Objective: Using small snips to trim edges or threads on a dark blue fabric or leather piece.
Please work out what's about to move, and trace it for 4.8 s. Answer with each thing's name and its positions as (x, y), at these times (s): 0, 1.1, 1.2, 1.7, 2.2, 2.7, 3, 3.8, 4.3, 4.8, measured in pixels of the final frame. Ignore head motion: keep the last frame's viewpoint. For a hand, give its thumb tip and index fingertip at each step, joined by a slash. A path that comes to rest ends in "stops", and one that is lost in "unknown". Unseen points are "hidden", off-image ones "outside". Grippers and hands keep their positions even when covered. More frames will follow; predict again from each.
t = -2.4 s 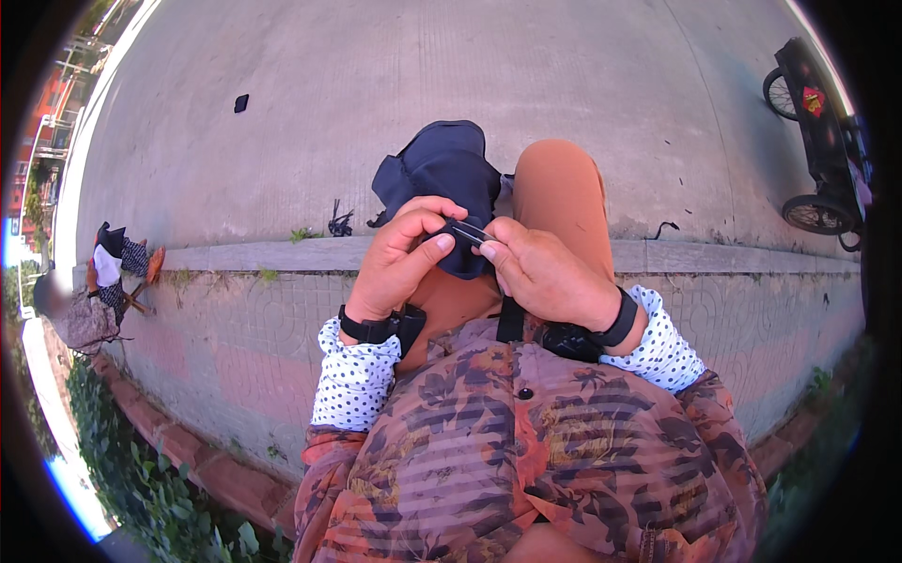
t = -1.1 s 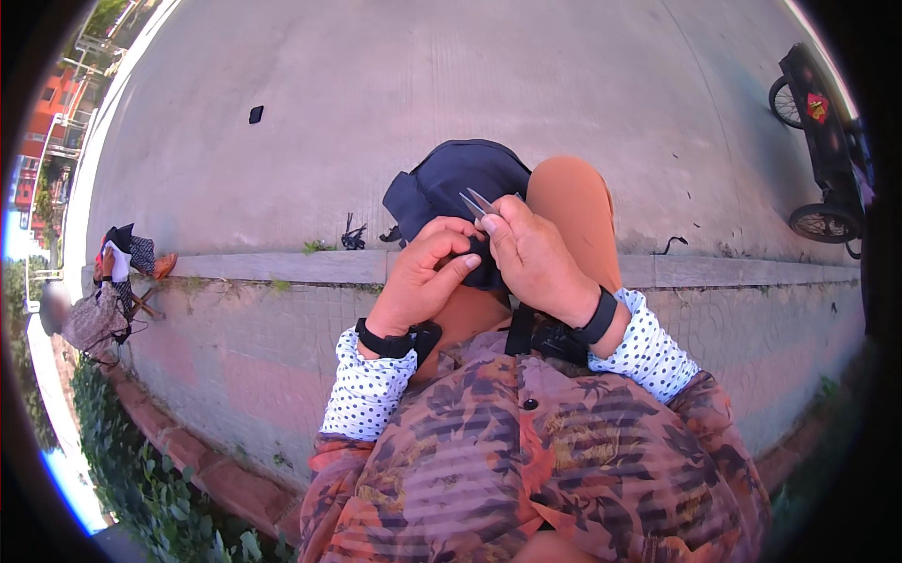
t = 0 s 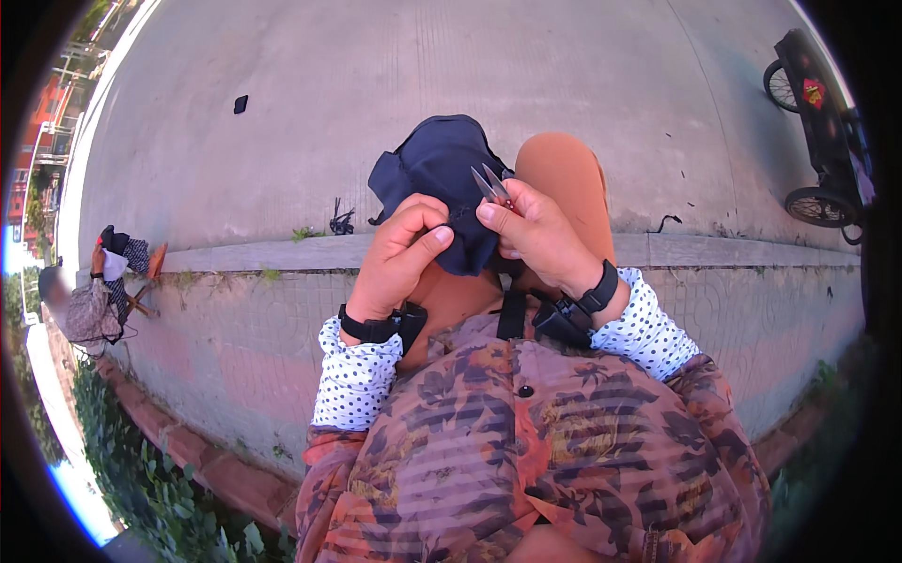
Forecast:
small red-handled thread snips: (498, 191) (482, 239) (481, 239) (480, 236) (477, 205) (490, 210) (484, 212) (487, 201) (486, 247) (482, 244)
right hand: (481, 207)/(490, 215) (492, 251)/(507, 263) (490, 251)/(508, 260) (486, 248)/(500, 253) (483, 210)/(489, 218) (469, 244)/(482, 225) (473, 233)/(478, 232) (475, 217)/(480, 223) (496, 255)/(506, 263) (490, 257)/(504, 259)

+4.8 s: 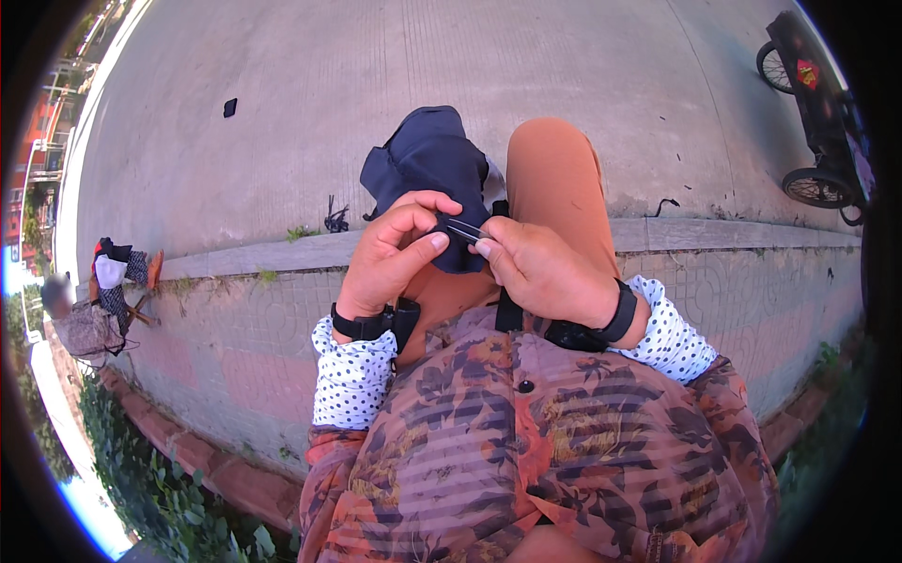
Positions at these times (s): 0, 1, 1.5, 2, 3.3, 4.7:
small red-handled thread snips: (474, 235) (475, 206) (475, 213) (484, 193) (475, 231) (490, 209)
right hand: (482, 248)/(496, 250) (458, 234)/(475, 222) (461, 234)/(472, 226) (472, 213)/(484, 216) (483, 248)/(496, 250) (478, 231)/(478, 223)

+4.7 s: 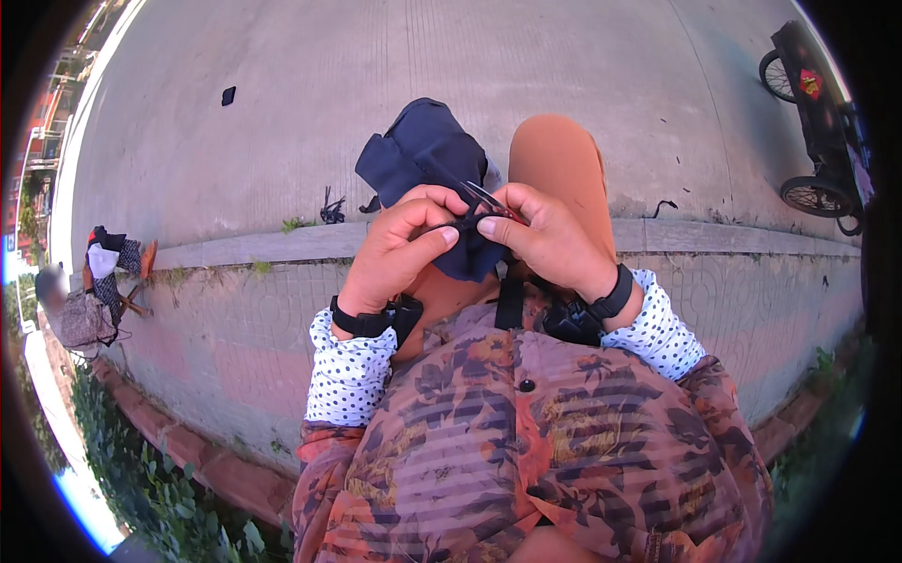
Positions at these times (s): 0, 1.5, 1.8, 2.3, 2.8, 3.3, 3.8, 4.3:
dark blue fabric piece: (427, 160) (428, 162) (429, 160) (429, 159) (426, 158) (427, 159) (428, 190) (434, 175)
small red-handled thread snips: (493, 204) (482, 232) (483, 226) (480, 216) (492, 204) (484, 204) (455, 163) (494, 170)
left hand: (454, 238)/(450, 239) (449, 246)/(438, 247) (456, 250)/(443, 249) (455, 246)/(444, 246) (456, 249)/(443, 249) (456, 234)/(447, 235) (419, 243)/(411, 247) (430, 248)/(421, 250)
right hand: (481, 226)/(481, 218) (498, 236)/(497, 253) (495, 235)/(492, 249) (493, 212)/(482, 233) (473, 236)/(481, 217) (475, 229)/(479, 226) (445, 199)/(445, 197) (494, 192)/(488, 198)

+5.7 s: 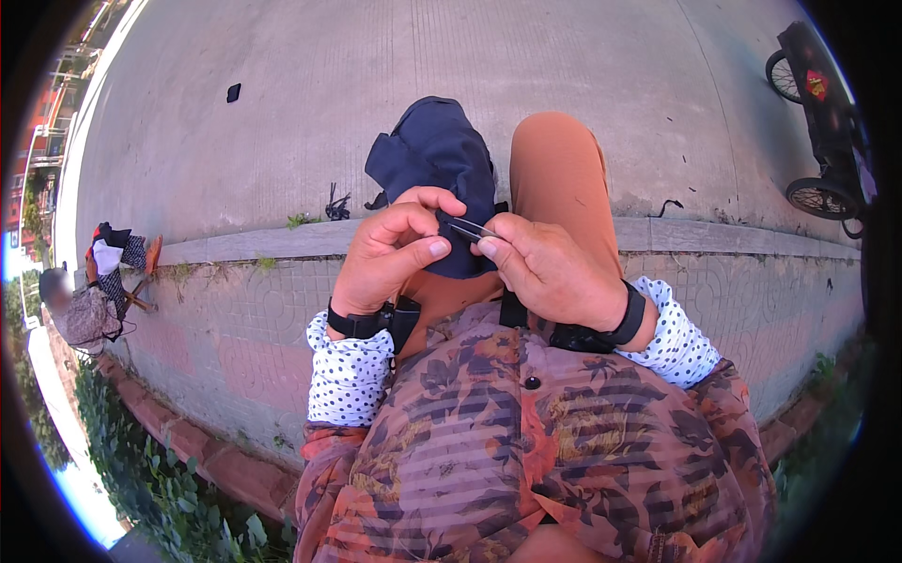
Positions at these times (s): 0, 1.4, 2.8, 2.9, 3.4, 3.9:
small red-handled thread snips: (478, 234) (499, 110) (482, 220) (485, 217) (502, 199) (503, 202)
left hand: (443, 247)/(436, 247) (472, 246)/(461, 251) (461, 249)/(447, 248) (459, 250)/(445, 249) (459, 250)/(448, 249) (457, 241)/(453, 240)
right hand: (487, 248)/(500, 250) (500, 127)/(479, 144) (489, 232)/(485, 246) (491, 226)/(484, 238) (480, 231)/(489, 207) (485, 227)/(488, 222)

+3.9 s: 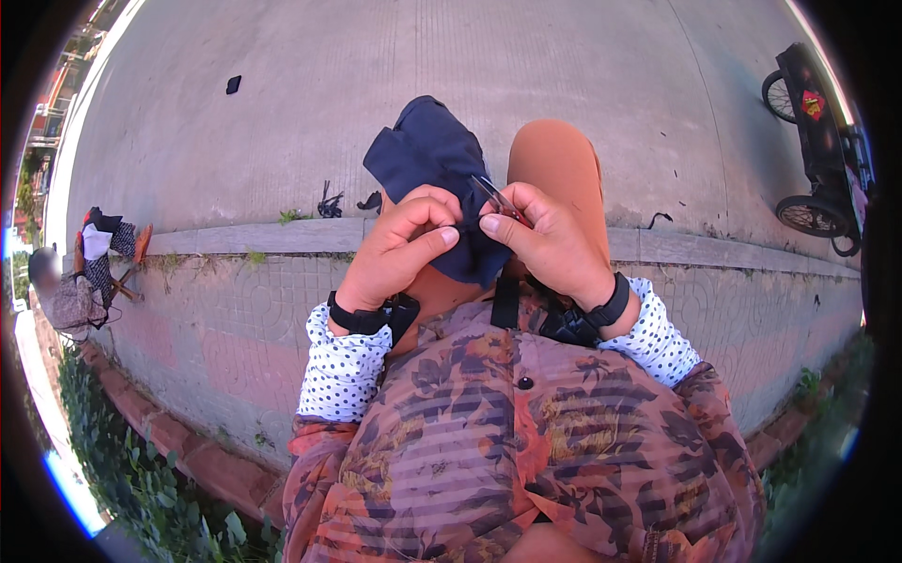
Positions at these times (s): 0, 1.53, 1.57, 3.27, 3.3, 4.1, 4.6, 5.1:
small red-handled thread snips: (500, 201) (491, 231) (491, 230) (497, 227) (497, 228) (529, 214) (596, 168) (661, 156)
right hand: (482, 225)/(485, 221) (505, 239)/(497, 253) (504, 238)/(497, 253) (480, 248)/(487, 228) (480, 248)/(486, 230) (506, 237)/(505, 216) (565, 182)/(564, 185) (639, 159)/(642, 153)

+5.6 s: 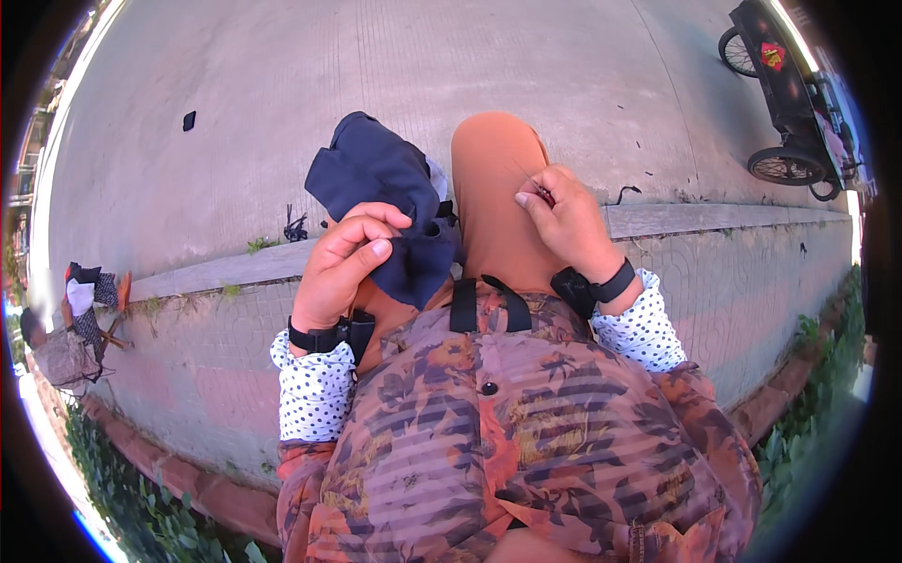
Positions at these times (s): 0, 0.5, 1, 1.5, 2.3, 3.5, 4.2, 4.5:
dark blue fabric piece: (386, 183) (376, 183) (362, 175) (342, 188) (341, 199) (363, 182) stops
small red-handled thread snips: (544, 196) (508, 191) (439, 214) (389, 173) (329, 135) (377, 87) (377, 83) (403, 65)
left hand: (386, 247)/(390, 251) (388, 244)/(392, 248) (410, 258)/(399, 246) (348, 239)/(344, 225) (300, 214)/(298, 203) (333, 195)/(329, 182) (351, 194)/(344, 183) (345, 202)/(338, 193)
right hand: (528, 196)/(537, 189) (484, 213)/(482, 195) (426, 244)/(423, 237) (375, 215)/(371, 209) (328, 167)/(319, 171) (359, 111)/(366, 126) (361, 108)/(371, 117) (387, 84)/(394, 96)

